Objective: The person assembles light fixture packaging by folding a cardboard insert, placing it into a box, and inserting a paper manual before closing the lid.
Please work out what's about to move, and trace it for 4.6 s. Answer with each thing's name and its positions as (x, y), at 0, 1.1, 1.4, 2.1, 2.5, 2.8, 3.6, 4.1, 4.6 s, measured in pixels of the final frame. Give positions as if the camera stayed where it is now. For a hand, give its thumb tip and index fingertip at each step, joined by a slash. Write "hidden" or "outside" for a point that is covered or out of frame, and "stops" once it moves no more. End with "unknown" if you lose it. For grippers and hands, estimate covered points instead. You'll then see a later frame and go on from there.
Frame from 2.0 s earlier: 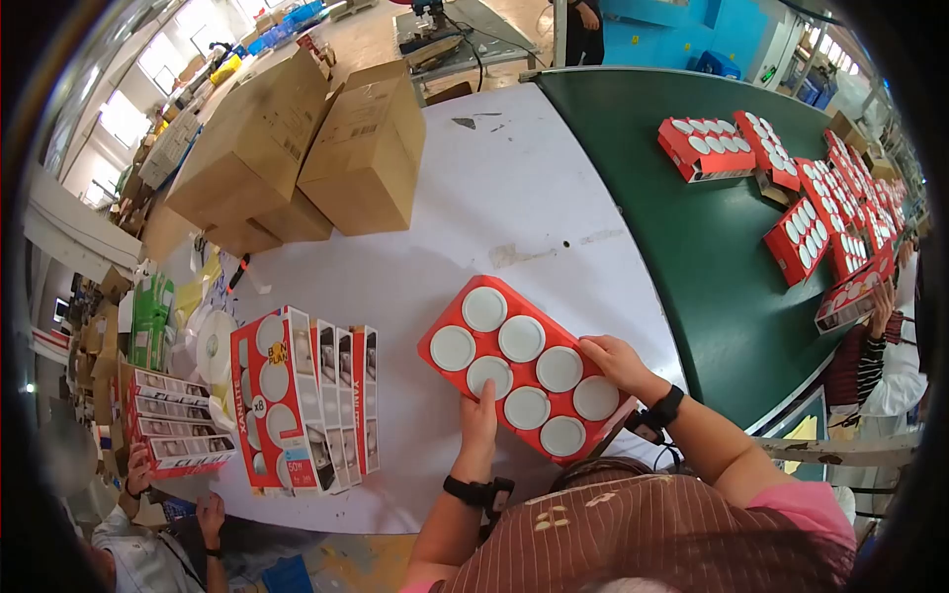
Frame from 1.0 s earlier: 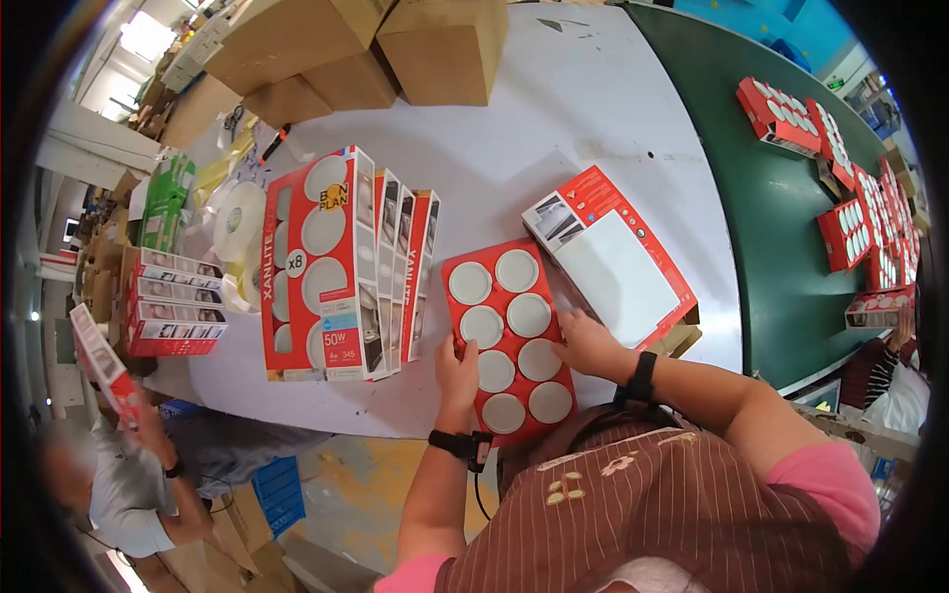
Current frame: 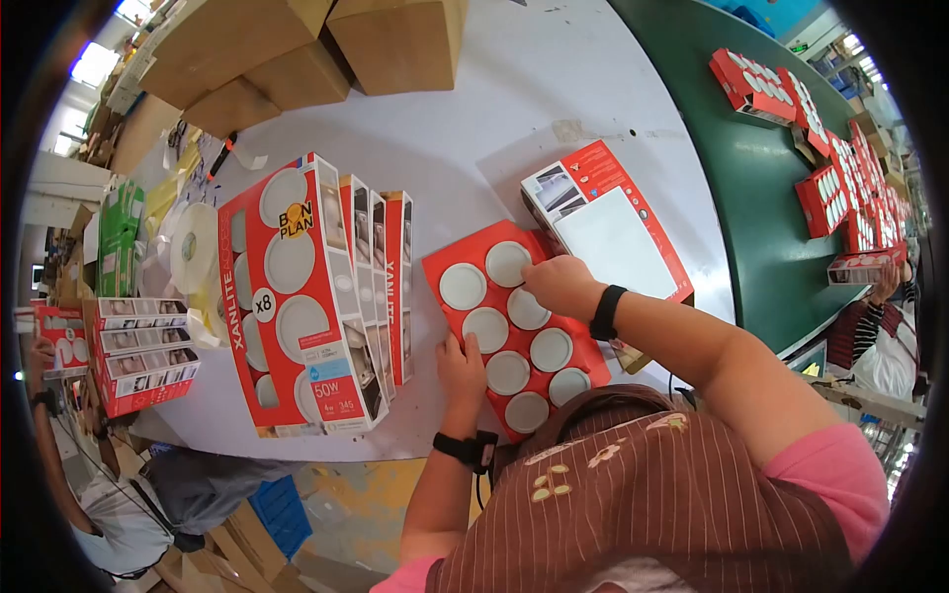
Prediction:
red cardboard insert with eight round lights: (515, 329) (530, 329) (530, 330) (538, 319) (552, 316) (576, 326) (628, 335) stops
red Xanlite box with open flap: (608, 240) (608, 240) (608, 240) (608, 240) (608, 240) (608, 240) (608, 240) (664, 240) (661, 199)
white paper manual: (615, 246) (615, 246) (615, 246) (615, 246) (615, 246) (615, 246) (618, 229) (582, 255) (560, 262)
left hand: (471, 336)/(456, 330) (472, 334)/(458, 327) (470, 334)/(457, 328) (484, 334)/(482, 331) (492, 337)/(486, 326) (491, 327)/(487, 320) (600, 347)/(585, 321) (600, 299)/(578, 276) (650, 329)/(620, 300)
right hand: (530, 290)/(540, 283) (541, 286)/(531, 267) (539, 255)/(535, 228) (553, 263)/(535, 214) (570, 265)/(554, 216) (612, 259)/(597, 224) (682, 269)/(682, 261) (683, 314)/(677, 292) (704, 244)/(697, 226)

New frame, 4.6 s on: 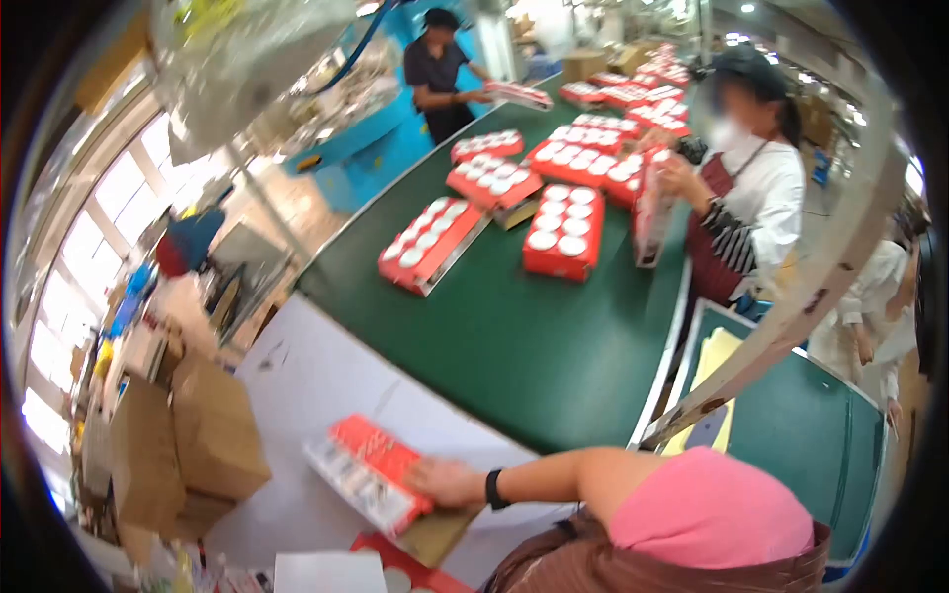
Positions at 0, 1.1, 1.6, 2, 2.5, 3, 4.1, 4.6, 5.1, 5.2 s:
red Xanlite box with open flap: (378, 477) (425, 455) (394, 503) (409, 506) (426, 509) (433, 496) (413, 486) (423, 477) (422, 465) (426, 459)
white paper manual: (329, 574) (419, 444) (351, 467) (375, 472) (401, 476) (411, 457) hidden (392, 453) stops
left hand: (387, 583)/(330, 590) (419, 505)/(419, 503) (354, 543)/(338, 534) unknown
right hand: (421, 481)/(408, 473) (480, 444)/(469, 398) (417, 437)/(414, 429) unknown

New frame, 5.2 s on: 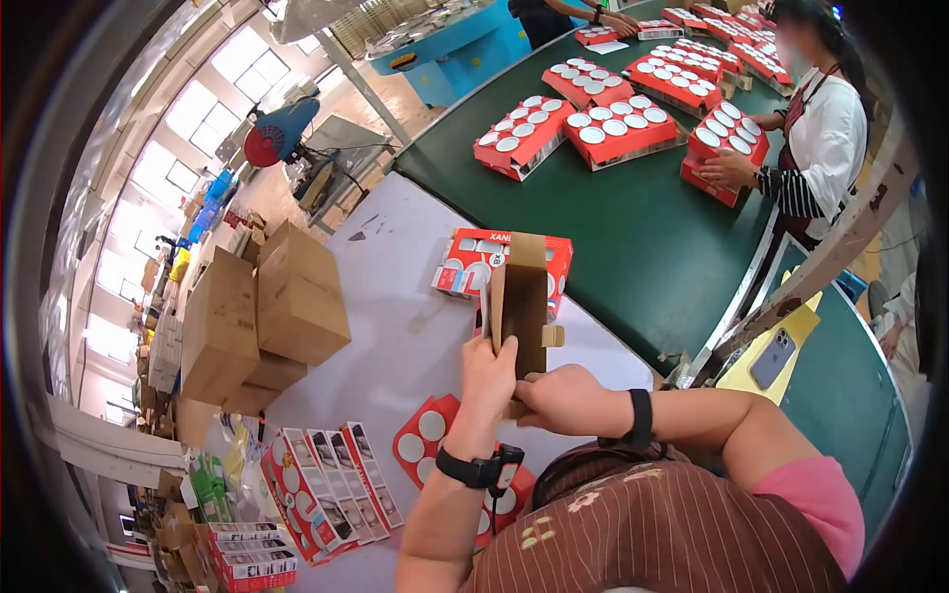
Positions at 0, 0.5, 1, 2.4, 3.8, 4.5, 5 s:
red cardboard insert with eight round lights: (452, 467) (452, 467) (452, 467) (413, 476) (435, 498) (635, 410) (619, 455)
red Xanlite box with open flap: (519, 314) (505, 353) (489, 372) stops
white paper manual: (483, 311) (496, 344) (509, 374) (437, 531) (479, 540) (630, 464) (604, 506)
closed red Xanlite box of lights: (501, 268) (501, 268) (500, 272) (373, 315) stops
left hand: (510, 340)/(508, 347) (516, 404)/(501, 374) (525, 434)/(516, 412) (405, 543)/(402, 537) (408, 515)/(414, 509) (606, 397)/(596, 405) (593, 442)/(590, 445)
right hand: (521, 419)/(527, 403) (571, 359)/(559, 327) (542, 262)/(553, 238) (457, 454)/(453, 437) (445, 490)/(463, 467) (661, 395)/(676, 383) (641, 450)/(657, 443)

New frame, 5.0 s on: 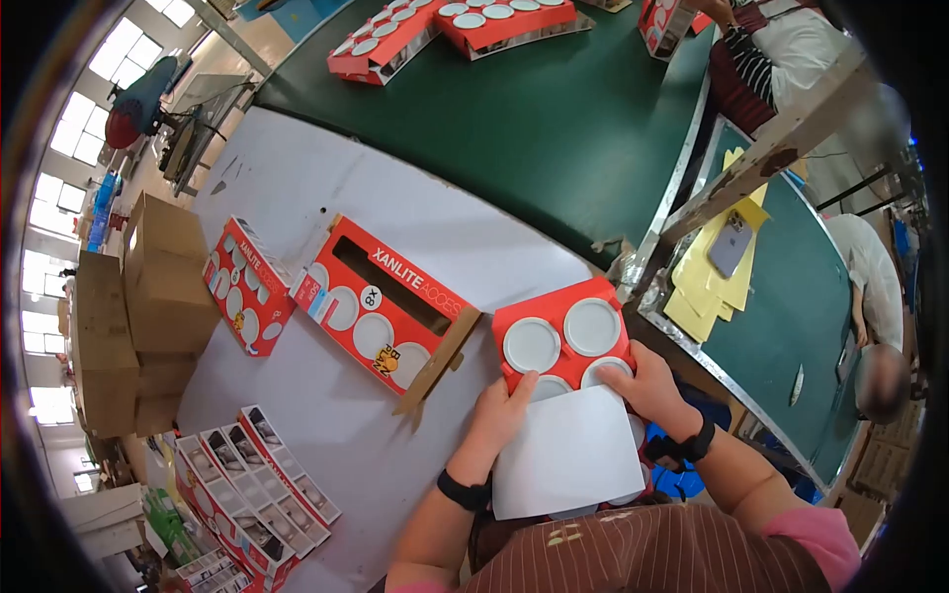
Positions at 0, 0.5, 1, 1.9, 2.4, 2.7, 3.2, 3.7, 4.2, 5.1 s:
red cardboard insert with eight round lights: (569, 382) (554, 413) (514, 449) (488, 411) (462, 370) (449, 355) (450, 340) stops
red Xanlite box with open flap: (381, 311) (381, 311) (381, 311) (381, 311) (381, 311) (381, 311) (322, 267) (335, 277) (364, 296) (368, 302)
white paper manual: (566, 452) (549, 491) (530, 504) (482, 429) (463, 397) (454, 378) (437, 406) (436, 413) (450, 448) (460, 443)
left hand: (531, 373)/(527, 376) (508, 416)/(511, 407) (457, 460)/(468, 456) (418, 397)/(427, 412) (402, 373)/(411, 392) (389, 361)/(397, 372) (375, 388)/(372, 387) (387, 379)/(390, 380) (421, 406)/(421, 407) (422, 406)/(422, 406)
right hand: (599, 371)/(616, 359) (581, 411)/(603, 386) (511, 442)/(536, 414) (464, 357)/(480, 349) (426, 293)/(452, 308) (412, 281)/(437, 292) (441, 266)/(445, 259) (442, 262)/(445, 265) (484, 287)/(478, 285) (471, 309)/(471, 291)

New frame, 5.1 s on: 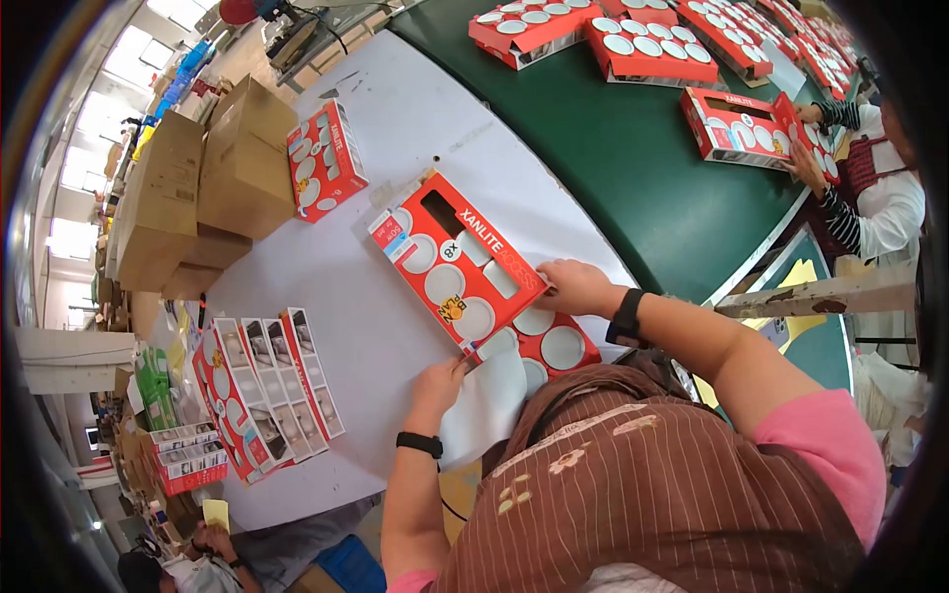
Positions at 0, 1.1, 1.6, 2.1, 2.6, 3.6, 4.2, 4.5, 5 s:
red cardboard insert with eight round lights: (507, 314) (505, 322) (504, 322) (510, 326) (513, 319) (513, 319) (497, 292) (505, 298) (492, 287)
red Xanlite box with open flap: (457, 261) (452, 262) (449, 261) (444, 262) (442, 261) (461, 264) (478, 276) (494, 288) (483, 279)
white paper manual: (482, 408) (477, 410) (468, 411) (461, 418) (461, 418) (498, 421) (493, 433) (503, 448) (496, 431)
left hand: (464, 365)/(461, 363) (459, 366)/(448, 345) (455, 363)/(453, 361) (453, 361)/(447, 361) (451, 363)/(445, 364) (471, 369)/(463, 358) (486, 384)/(487, 384) (496, 399)/(494, 403) (488, 391)/(486, 380)
right hand: (542, 302)/(547, 284) (535, 351)/(520, 330) (539, 339)/(526, 299) (548, 336)/(540, 305) (578, 318)/(578, 304) (561, 291)/(550, 285) (589, 292)/(582, 296) (609, 308)/(597, 312) (568, 316)/(561, 291)

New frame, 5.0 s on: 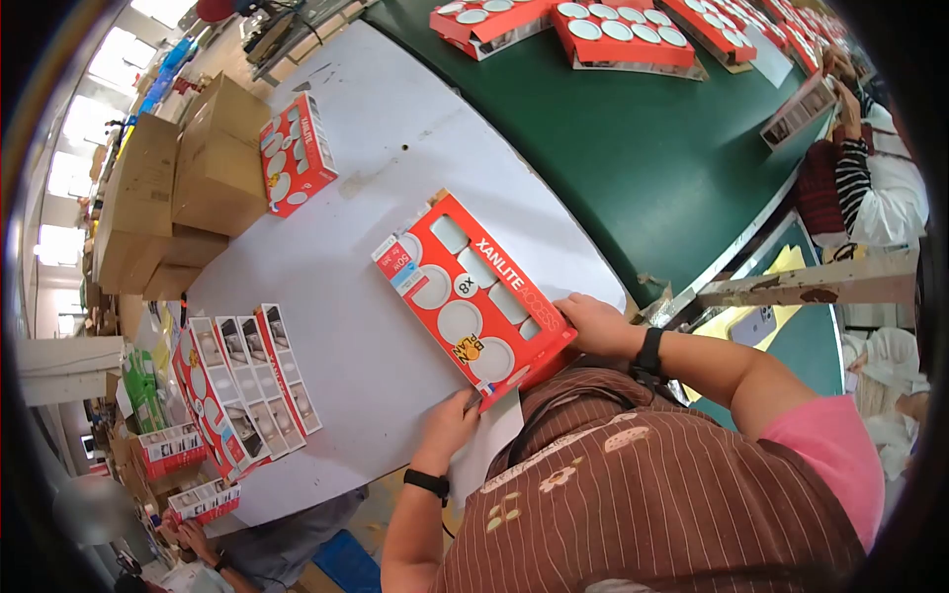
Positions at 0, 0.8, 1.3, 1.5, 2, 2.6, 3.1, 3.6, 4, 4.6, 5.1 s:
red cardboard insert with eight round lights: (483, 305) (476, 310) (470, 304) (465, 306) (428, 393) (440, 338) hidden hidden hidden (468, 402) (444, 422)
red Xanlite box with open flap: (474, 296) (474, 305) (470, 301) (466, 306) (405, 373) (429, 331) (432, 378) (430, 345) (443, 372) (472, 390) (469, 390)
white paper manual: (486, 442) (460, 481) (482, 473) (464, 482) (387, 514) (417, 478) (426, 473) (442, 459) (455, 458) (454, 489) (454, 492)
left hand: (478, 406)/(476, 393) (455, 458)/(438, 419) (493, 394)/(446, 366) (469, 390)/(434, 366) (345, 394)/(339, 370) (393, 377)/(390, 350) (414, 424)/(387, 369) (411, 401)/(395, 365) (418, 387)/(402, 353) (428, 411)/(410, 385) (431, 415)/(412, 384)
right hand: (558, 340)/(552, 311) (563, 357)/(551, 319) (551, 352)/(545, 325) (550, 344)/(549, 335) (523, 317)/(531, 317) (520, 302)/(513, 212) (519, 335)/(490, 316) (530, 327)/(504, 321) (490, 443)/(486, 444) (540, 446)/(525, 443) (482, 462)/(468, 438)

